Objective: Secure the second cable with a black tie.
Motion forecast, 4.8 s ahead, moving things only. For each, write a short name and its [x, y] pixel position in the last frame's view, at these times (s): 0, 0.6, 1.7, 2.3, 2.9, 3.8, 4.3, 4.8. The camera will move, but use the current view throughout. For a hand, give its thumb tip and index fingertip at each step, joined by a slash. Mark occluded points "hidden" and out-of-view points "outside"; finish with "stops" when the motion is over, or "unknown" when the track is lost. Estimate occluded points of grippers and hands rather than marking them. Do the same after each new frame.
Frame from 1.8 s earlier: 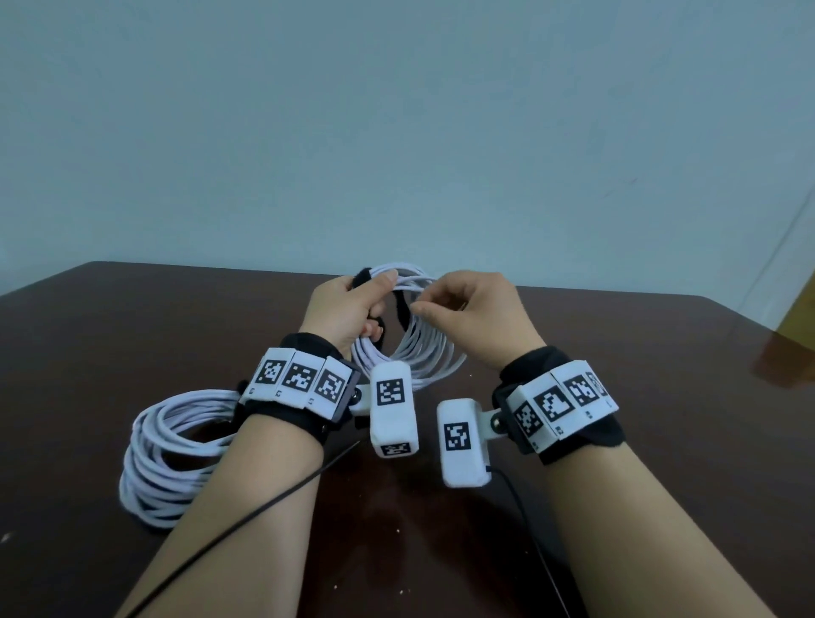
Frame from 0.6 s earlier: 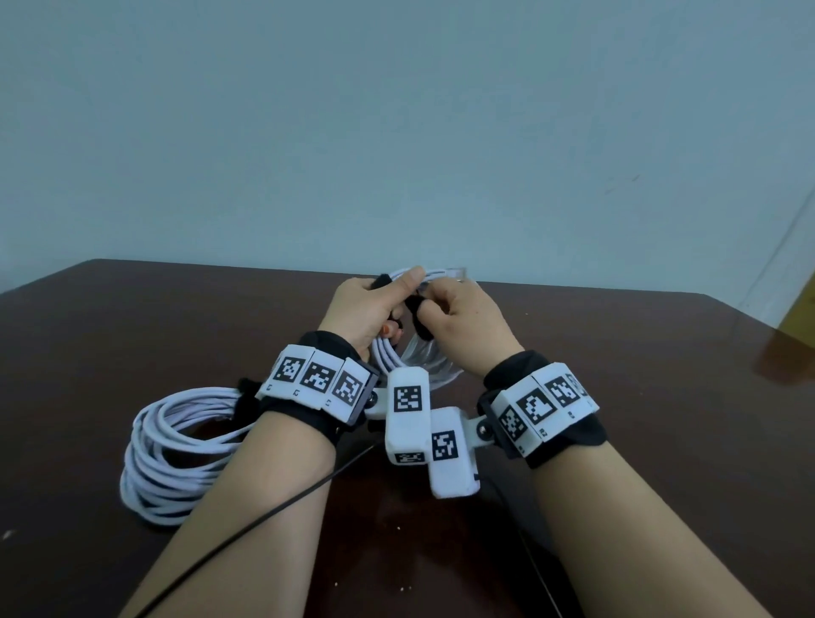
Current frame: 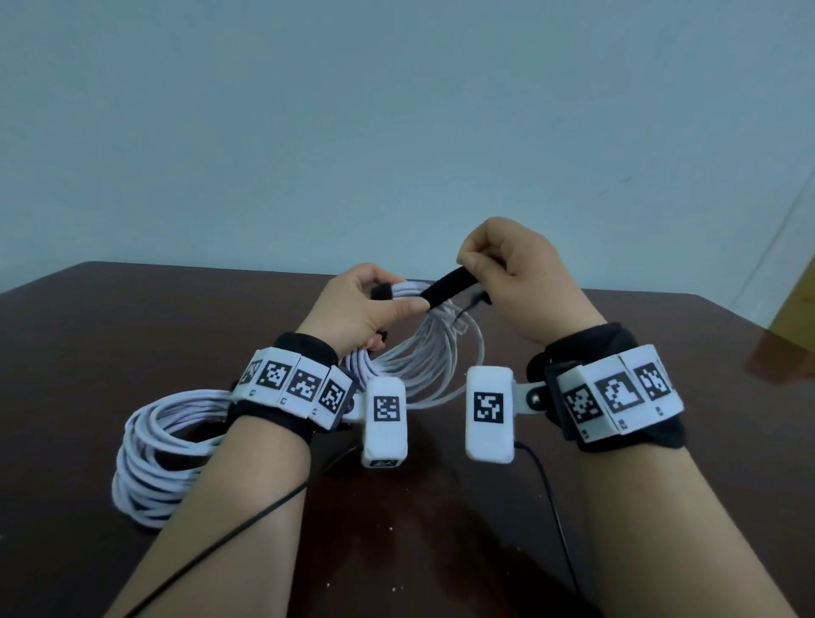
white coiled cable: [420, 347] [432, 359] [409, 323] [413, 326] [409, 331] [421, 339] [425, 355] [423, 351]
black velcro tie: [439, 289] [444, 293] [396, 280] [403, 289] [400, 295] [421, 291] [438, 299] [424, 293]
left hand: [424, 297]/[402, 292] [447, 304]/[432, 304] [385, 252]/[386, 283] [392, 257]/[393, 291] [392, 261]/[387, 290] [410, 272]/[410, 296] [425, 292]/[429, 287] [436, 297]/[429, 284]
right hand: [467, 254]/[463, 260] [465, 250]/[464, 246] [423, 294]/[412, 284] [413, 311]/[414, 293] [419, 321]/[402, 300] [454, 282]/[449, 285] [463, 268]/[459, 269] [448, 277]/[432, 275]

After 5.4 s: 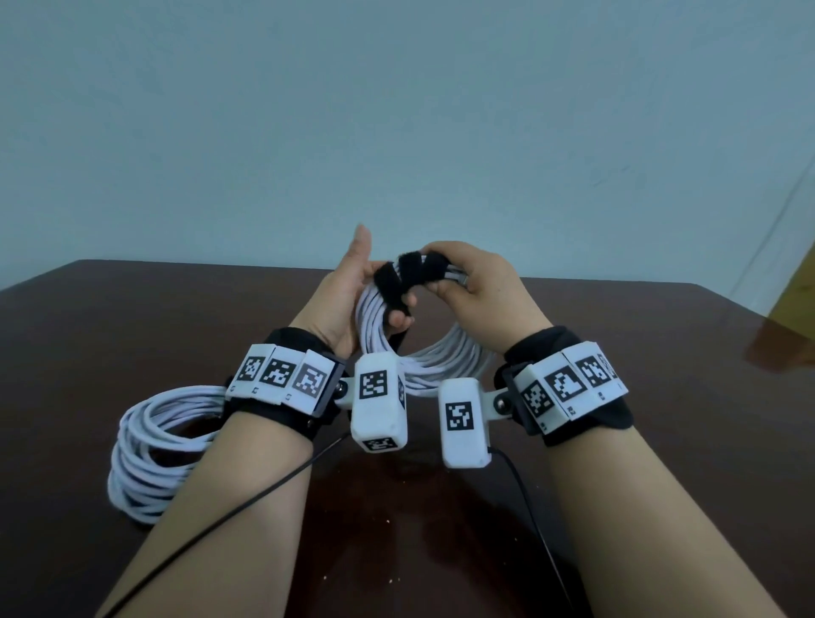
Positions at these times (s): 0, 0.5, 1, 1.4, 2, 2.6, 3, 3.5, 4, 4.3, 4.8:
white coiled cable: [423, 326] [430, 326] [427, 324] [431, 322] [438, 330] [421, 340] [428, 342] [415, 335] [415, 332] [419, 328] [426, 294]
black velcro tie: [410, 270] [420, 271] [416, 268] [419, 268] [409, 281] [401, 300] [409, 299] [409, 279] [404, 273] [407, 271] [439, 238]
left hand: [365, 223]/[421, 273] [391, 281]/[413, 296] [389, 313]/[405, 296] [389, 308]/[392, 313] [350, 240]/[328, 256] [419, 242]/[394, 275] [419, 277]/[411, 278] [418, 267]/[410, 286] [413, 270]/[399, 283] [421, 269]/[410, 283] [411, 262]/[410, 281]
right hand: [431, 279]/[418, 261] [437, 280]/[425, 256] [434, 277]/[420, 249] [437, 275]/[421, 248] [441, 288]/[424, 276] [413, 299]/[405, 285] [420, 297]/[418, 274] [416, 284]/[404, 250] [429, 253]/[405, 256] [430, 256]/[420, 268] [480, 226]/[459, 253]

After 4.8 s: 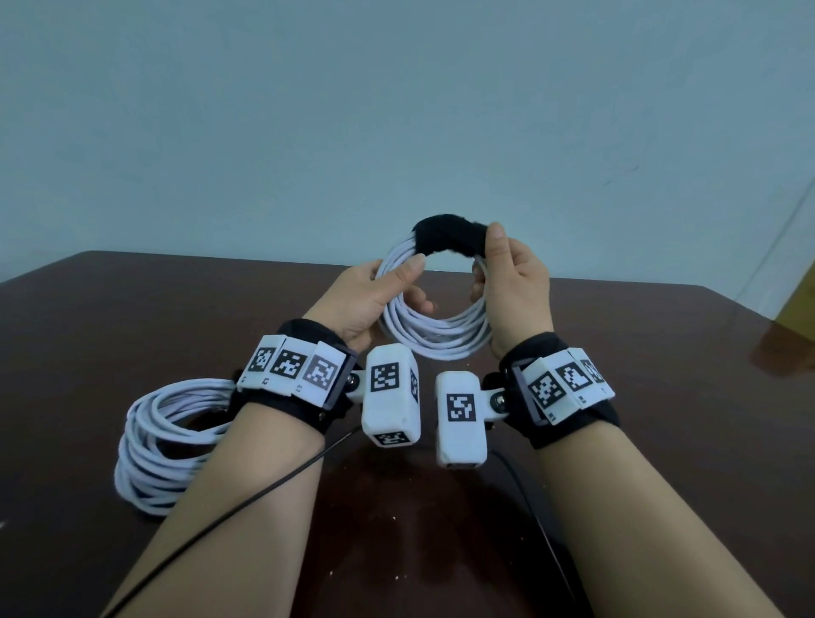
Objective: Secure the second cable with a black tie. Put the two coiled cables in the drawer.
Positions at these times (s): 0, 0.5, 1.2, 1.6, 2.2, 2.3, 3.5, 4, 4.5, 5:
white coiled cable: [436, 291] [429, 289] [437, 295] [437, 289] [618, 363] [706, 417] outside outside stops
black velcro tie: [450, 234] [438, 230] [442, 238] [444, 235] [624, 310] [726, 364] outside outside outside outside
left hand: [421, 258]/[419, 277] [399, 240]/[393, 269] [410, 253]/[408, 279] [423, 273]/[414, 279] [608, 372]/[577, 392] [733, 440]/[671, 450] outside outside outside outside
right hand: [492, 223]/[469, 250] [453, 236]/[451, 267] [454, 246]/[476, 277] [469, 242]/[461, 260] [697, 332]/[689, 363] outside outside outside outside outside

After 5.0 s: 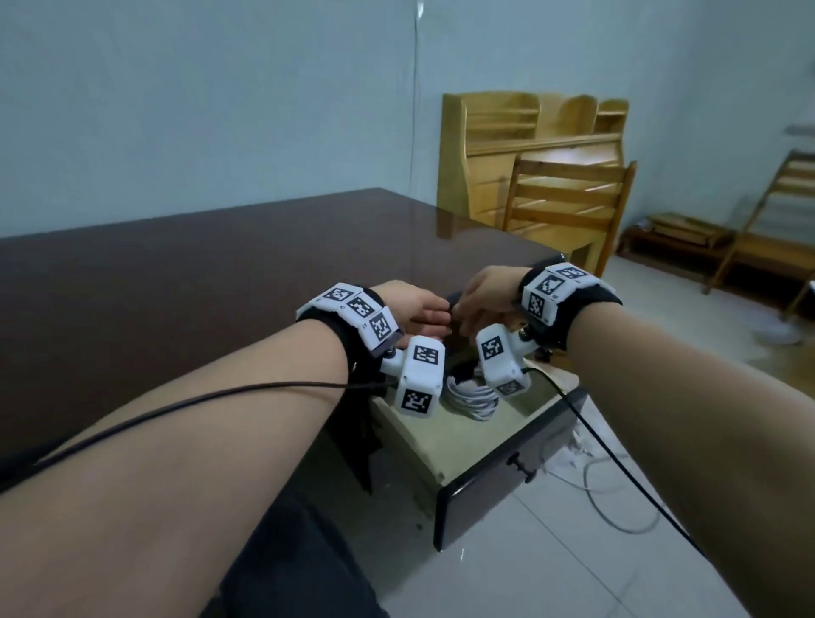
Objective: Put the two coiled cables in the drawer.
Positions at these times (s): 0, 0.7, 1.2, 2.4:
white coiled cable: outside outside outside [500, 284]
left hand: [447, 306]/[452, 315] outside outside [483, 281]/[476, 283]
right hand: [457, 313]/[461, 322] outside outside [525, 283]/[534, 278]

